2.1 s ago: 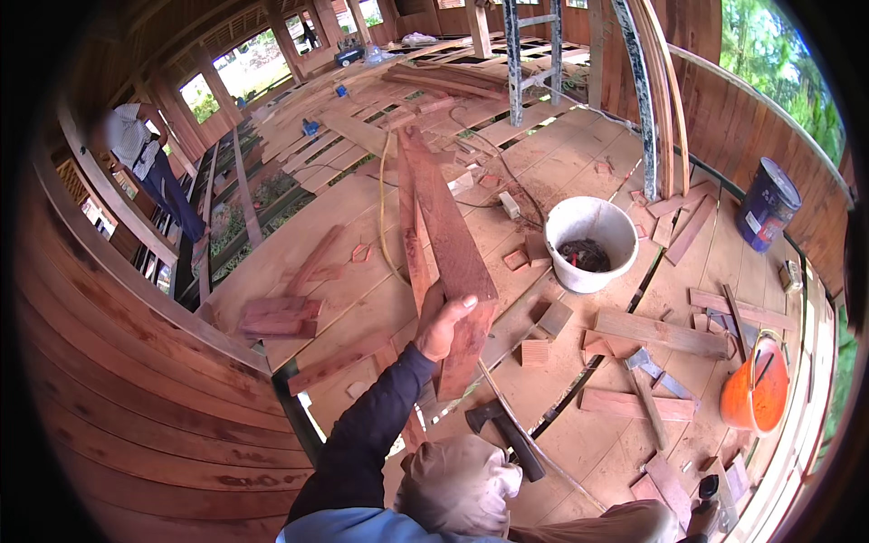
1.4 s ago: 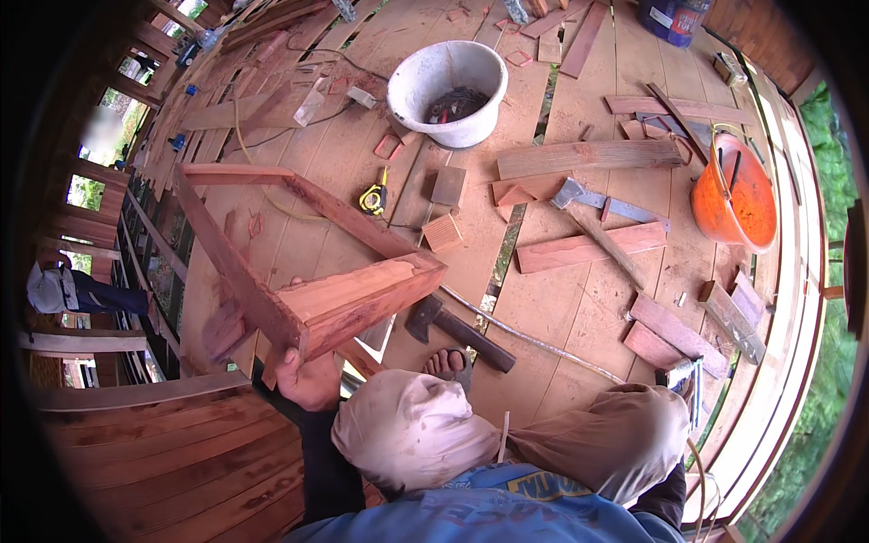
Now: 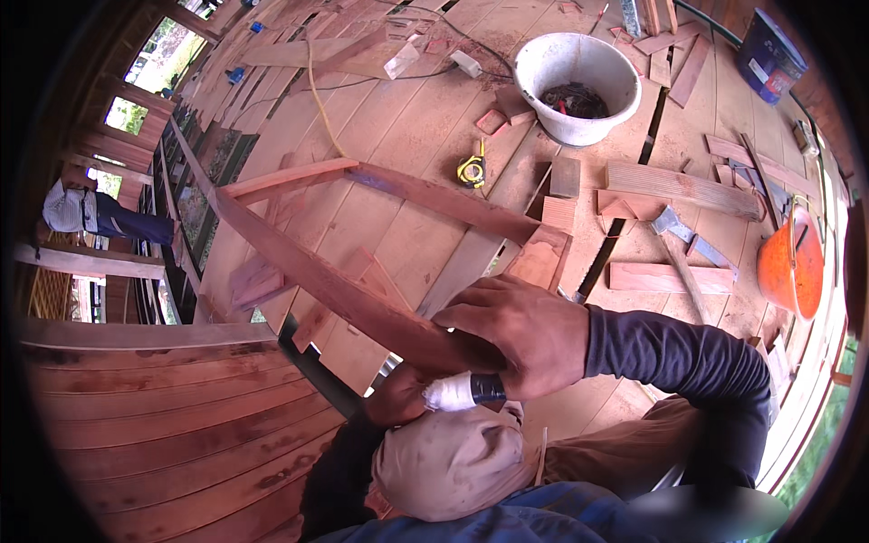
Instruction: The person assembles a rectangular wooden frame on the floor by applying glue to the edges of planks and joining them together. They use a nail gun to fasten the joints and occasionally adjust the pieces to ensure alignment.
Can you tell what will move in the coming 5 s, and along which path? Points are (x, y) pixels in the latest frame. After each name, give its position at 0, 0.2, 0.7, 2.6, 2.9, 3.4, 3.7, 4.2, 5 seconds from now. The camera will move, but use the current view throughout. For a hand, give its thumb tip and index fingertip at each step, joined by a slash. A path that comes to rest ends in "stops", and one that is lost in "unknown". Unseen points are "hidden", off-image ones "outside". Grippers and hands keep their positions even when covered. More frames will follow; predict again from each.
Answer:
rectangular wooden frame: (387, 258) (390, 256) (413, 262) (604, 241) (625, 233) (637, 206) (629, 203) (635, 209) (630, 189)
orange bucket: (792, 265) (792, 265) (792, 265) (792, 265) (792, 265) (803, 263) (826, 265) stops
dark narrow wooden strip: (759, 181) (759, 181) (759, 181) (759, 181) (759, 181) (759, 181) (759, 181) (781, 211) (763, 190)
left hand: (450, 388)/(464, 364) (397, 391)/(400, 377) (312, 228)/(291, 230) (639, 335)/(637, 323) (697, 293)/(691, 282) (712, 260)/(705, 251) (705, 268)/(699, 251) (704, 275)/(700, 263) (705, 276)/(704, 259)
right hand: (480, 377)/(452, 321) (486, 378)/(459, 340) (457, 343)/(499, 329) (734, 305)/(727, 301) (734, 290)/(721, 284) (766, 271)/(773, 264) (782, 277)/(780, 284) (758, 188)/(756, 183) (762, 182)/(758, 182)

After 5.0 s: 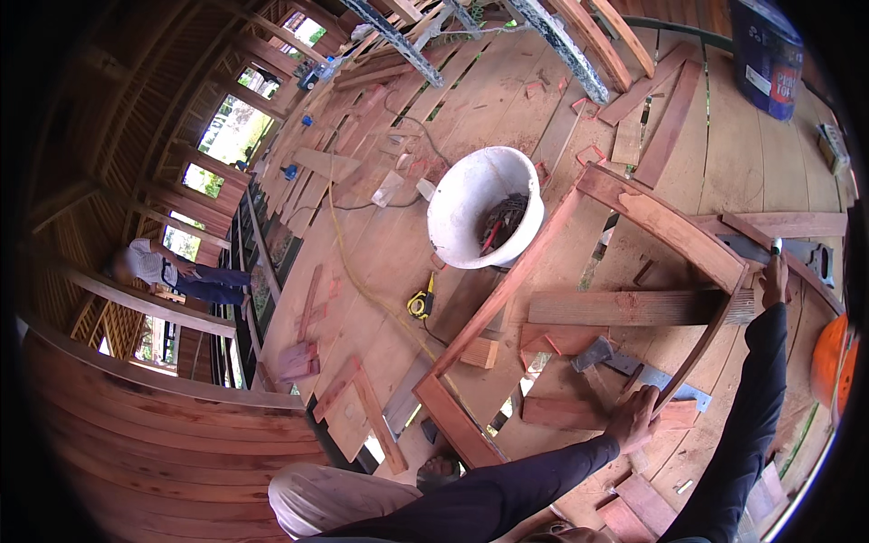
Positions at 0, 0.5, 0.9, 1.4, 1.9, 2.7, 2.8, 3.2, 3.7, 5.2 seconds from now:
rectangular wooden frame: (584, 312) (588, 342) (579, 335) (586, 338) (573, 346) stops
dark narrow wooden strip: (779, 258) (786, 258) (793, 258) (781, 347) (724, 460) (642, 531) (634, 533) (651, 535) (669, 433) (623, 424)
left hand: (656, 411)/(654, 394) (652, 416)/(649, 402) (647, 415)/(643, 400) (660, 412)/(650, 393) (629, 478)/(635, 471) outside outside outside (591, 419)/(598, 408) (646, 381)/(645, 384)
right hand: (778, 247)/(776, 246) (748, 239)/(754, 226) (768, 232)/(772, 231) (721, 354)/(735, 346) (654, 459)/(674, 446) (690, 480)/(705, 461) (691, 488)/(704, 464) (672, 540)/(690, 515) (571, 490)/(576, 481) (603, 471)/(599, 453)

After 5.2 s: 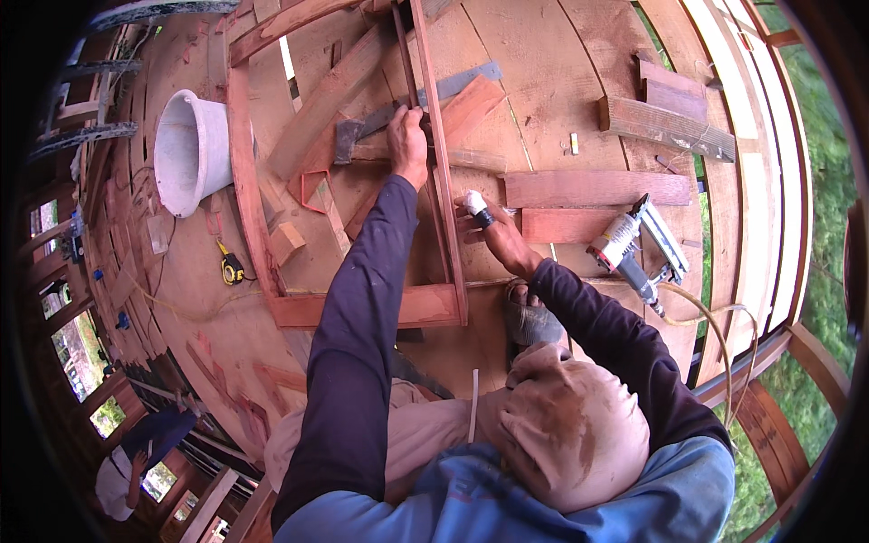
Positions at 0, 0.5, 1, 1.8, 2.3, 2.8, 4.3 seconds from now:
rectangular wooden frame: (346, 170) (354, 142) (349, 146) (347, 149) (342, 148) (347, 144) (351, 116)
dark narrow wooden strip: (426, 149) (435, 145) (430, 157) (439, 146) (439, 138) (437, 137) (655, 112)
left hand: (416, 108)/(423, 114) (423, 109)/(432, 115) (428, 128)/(433, 123) (443, 152)/(445, 159) (466, 180)/(436, 156) (453, 164)/(441, 153) (664, 120)/(647, 102)
right hand: (475, 208)/(459, 203) (478, 222)/(462, 201) (471, 208)/(459, 200) (476, 209)/(461, 201) (480, 209)/(466, 196) (472, 213)/(459, 200) (712, 224)/(725, 222)

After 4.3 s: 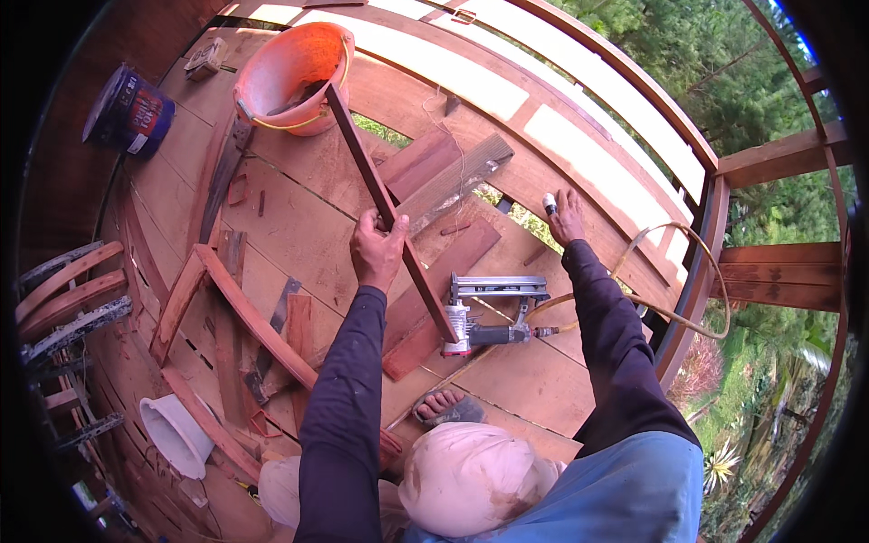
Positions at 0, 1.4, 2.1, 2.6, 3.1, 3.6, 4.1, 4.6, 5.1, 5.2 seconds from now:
dark narrow wooden strip: (391, 214) (443, 191) (438, 196) (403, 225) (385, 264) (328, 264) stops
reddish narrow wooden strip: (523, 75) (487, 58) (514, 119) (413, 217) (372, 262) (305, 275) (281, 409) (276, 410) (285, 386) (287, 387)
left hand: (397, 218)/(380, 213) (457, 193)/(431, 169) (449, 177)/(428, 160) (406, 202)/(404, 193) (369, 236)/(367, 230) (316, 310)/(303, 281) (290, 415)/(304, 413) (276, 404)/(288, 409) (290, 380)/(294, 386) (295, 380)/(299, 386)
right hand: (545, 205)/(556, 188) (556, 118)/(564, 113) (517, 157)/(519, 155) (432, 302)/(428, 293) (406, 351)/(402, 338) (388, 380)/(375, 360) (375, 416)/(350, 409) (364, 402)/(354, 399) stops

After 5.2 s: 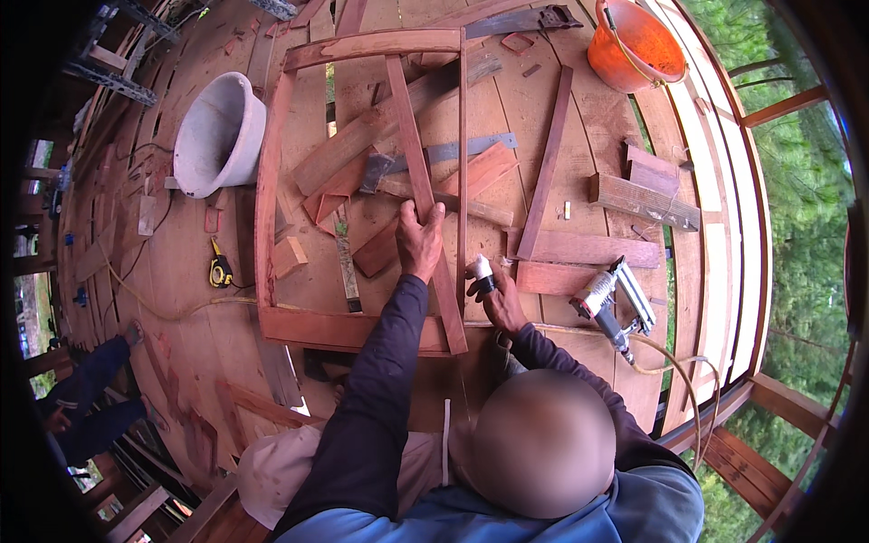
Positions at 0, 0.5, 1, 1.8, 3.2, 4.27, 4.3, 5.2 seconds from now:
rectangular wooden frame: (364, 190) (364, 190) (364, 190) (364, 190) (360, 178) (339, 233) (338, 235) (329, 234)
reddish narrow wooden strip: (424, 201) (440, 220) (439, 188) (437, 216) (440, 179) (407, 233) (404, 238) (375, 243)
left hand: (441, 203)/(427, 212) (453, 253)/(440, 253) (455, 210)/(439, 206) (453, 205)/(442, 209) (452, 192)/(431, 177) (363, 280)/(356, 261) (358, 285)/(351, 266) (333, 312)/(324, 300)
right hand: (482, 279)/(470, 270) (481, 277)/(467, 267) (480, 281)/(466, 268) (475, 268)/(463, 264) (457, 279)/(448, 276) (376, 375)/(358, 357) (380, 374)/(364, 358) (443, 267)/(438, 256)

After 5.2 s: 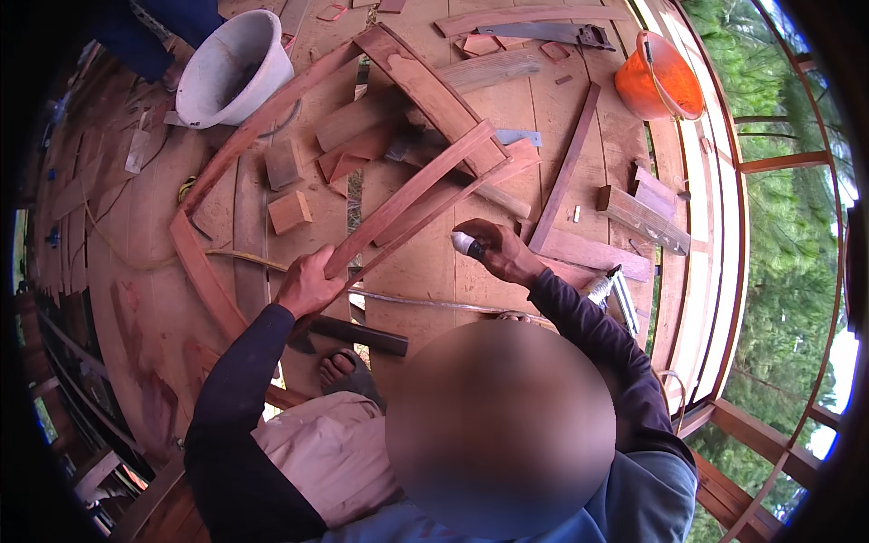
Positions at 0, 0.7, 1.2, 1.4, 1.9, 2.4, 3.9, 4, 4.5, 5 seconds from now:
reddish narrow wooden strip: (394, 210) (208, 224) (358, 270) (349, 270) (349, 267) (347, 270) (438, 202) (447, 197) (388, 234) (390, 228)
left hand: (336, 275)/(327, 262) (267, 221)/(275, 212) (360, 300)/(358, 285) (329, 296)/(307, 275) (334, 296)/(315, 274) (327, 297)/(311, 281) (463, 151)/(429, 174) (467, 154)/(424, 161) (484, 159)/(449, 173) (481, 166)/(442, 173)
right hand: (462, 245)/(456, 234) (378, 244)/(361, 196) (414, 197)/(416, 191) (425, 188)/(427, 183) (428, 182)/(431, 177) (422, 187)/(428, 182) (547, 179)/(546, 179) (554, 177)/(551, 180) (542, 105)/(540, 101) (538, 142)/(532, 142)

